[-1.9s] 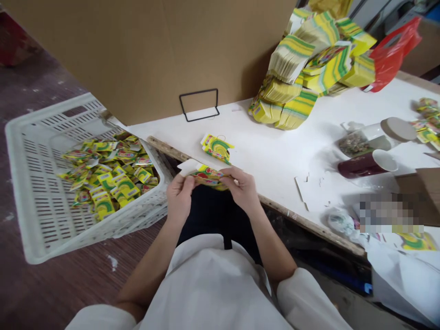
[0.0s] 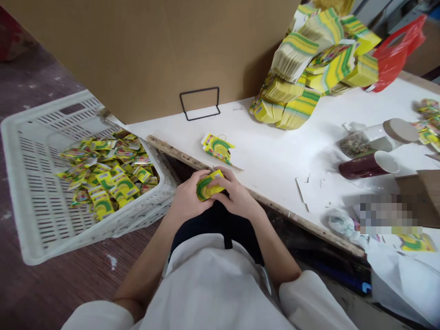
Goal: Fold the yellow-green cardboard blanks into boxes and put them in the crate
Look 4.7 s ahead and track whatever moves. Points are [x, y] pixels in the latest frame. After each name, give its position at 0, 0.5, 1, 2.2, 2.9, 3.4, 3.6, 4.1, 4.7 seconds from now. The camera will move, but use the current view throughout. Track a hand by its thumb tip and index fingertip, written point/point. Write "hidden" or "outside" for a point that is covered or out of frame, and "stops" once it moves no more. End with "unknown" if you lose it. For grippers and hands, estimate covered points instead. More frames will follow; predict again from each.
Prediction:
yellow-green cardboard box blank: [210, 185] [134, 180] [54, 72] hidden hidden hidden hidden hidden hidden
yellow-green cardboard box blank: [218, 148] [219, 149] [219, 148] [192, 180] [202, 175] [213, 185] stops
left hand: [212, 198]/[209, 173] [125, 180]/[149, 166] [191, 174]/[194, 170] [192, 180]/[193, 174] [168, 176]/[171, 162] [221, 197]/[208, 175] [223, 200]/[210, 168] [220, 201]/[210, 176] [215, 196]/[210, 177]
right hand: [213, 194]/[208, 189] [223, 160]/[228, 152] [225, 160]/[229, 154] [201, 188]/[204, 181] [222, 177]/[211, 175] [218, 181]/[237, 151] [215, 178]/[210, 165] [209, 194]/[205, 167] [217, 189]/[204, 175]

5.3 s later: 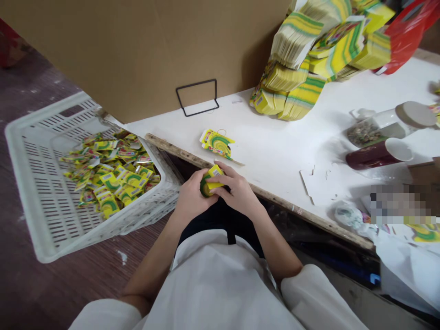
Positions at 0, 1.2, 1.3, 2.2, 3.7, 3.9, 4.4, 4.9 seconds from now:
yellow-green cardboard box blank: [217, 142] [217, 142] [217, 142] [217, 142] [218, 141] [202, 152] [181, 174] [177, 177]
left hand: [216, 192]/[212, 172] [218, 193]/[214, 172] [216, 192]/[212, 171] [215, 193]/[212, 170] [209, 186]/[207, 174] [202, 182]/[199, 158] [174, 170]/[197, 159] [162, 172]/[184, 168]
right hand: [213, 187]/[206, 182] [213, 187]/[211, 186] [212, 189]/[207, 179] [211, 192]/[213, 159] [226, 154]/[230, 149] [216, 166]/[221, 161] [197, 193]/[201, 194] [193, 197]/[196, 195]

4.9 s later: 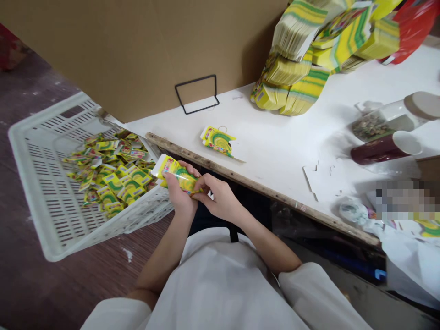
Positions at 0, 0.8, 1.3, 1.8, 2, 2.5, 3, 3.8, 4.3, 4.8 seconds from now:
yellow-green cardboard box blank: [178, 176] [182, 174] [184, 175] [185, 175] [185, 175] [186, 175] [190, 180] [192, 173] [206, 168] [209, 182]
left hand: [163, 171]/[185, 166] [142, 178]/[187, 161] [142, 176]/[187, 166] [148, 170]/[190, 168] [148, 169]/[190, 167] [152, 169]/[187, 164] [170, 164]/[192, 167] [184, 165]/[188, 169] [201, 169]/[201, 166] [168, 176]/[181, 154]
right hand: [194, 195]/[197, 194] [197, 195]/[200, 193] [196, 196]/[200, 194] [196, 197]/[202, 195] [196, 197]/[202, 196] [198, 195]/[203, 193] [192, 199]/[205, 192] [200, 192]/[210, 189] [218, 174]/[220, 176] [229, 175]/[215, 181]

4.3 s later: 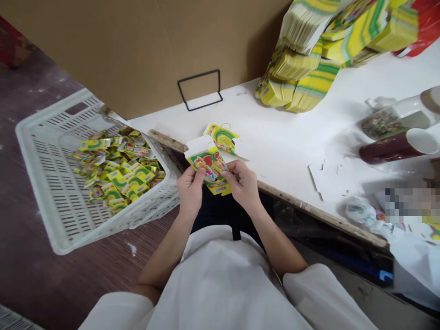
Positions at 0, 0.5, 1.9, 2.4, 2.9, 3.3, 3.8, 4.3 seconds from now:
yellow-green cardboard box blank: [208, 166] [211, 180] [211, 179] [209, 178] [208, 176] hidden hidden hidden
yellow-green cardboard box blank: [223, 138] [223, 138] [223, 138] [223, 138] [223, 138] [221, 136] [213, 138] [183, 174]
left hand: [203, 167]/[204, 164] [170, 174]/[183, 151] [214, 190]/[212, 171] [214, 188]/[211, 169] [214, 188]/[208, 168] [148, 166]/[157, 167] [186, 169]/[193, 160] [164, 172]/[188, 170]
right hand: [221, 172]/[223, 174] [231, 173]/[217, 179] [219, 187]/[212, 183] [215, 188]/[210, 179] [209, 182]/[209, 158] [231, 150]/[234, 144] [224, 155]/[228, 151] [191, 197]/[200, 185]

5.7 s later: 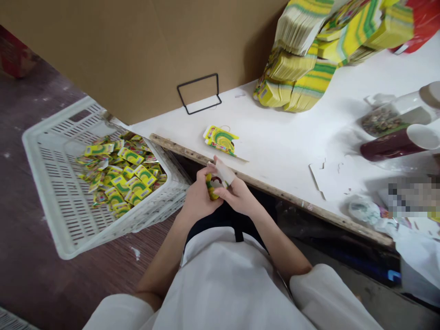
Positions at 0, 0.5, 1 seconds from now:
yellow-green cardboard box blank: [216, 184] [211, 179] [197, 171]
left hand: [221, 195]/[214, 170] [216, 190]/[210, 170] [200, 182]/[192, 166]
right hand: [214, 186]/[209, 160] [216, 184]/[206, 175] [215, 183]/[217, 154]

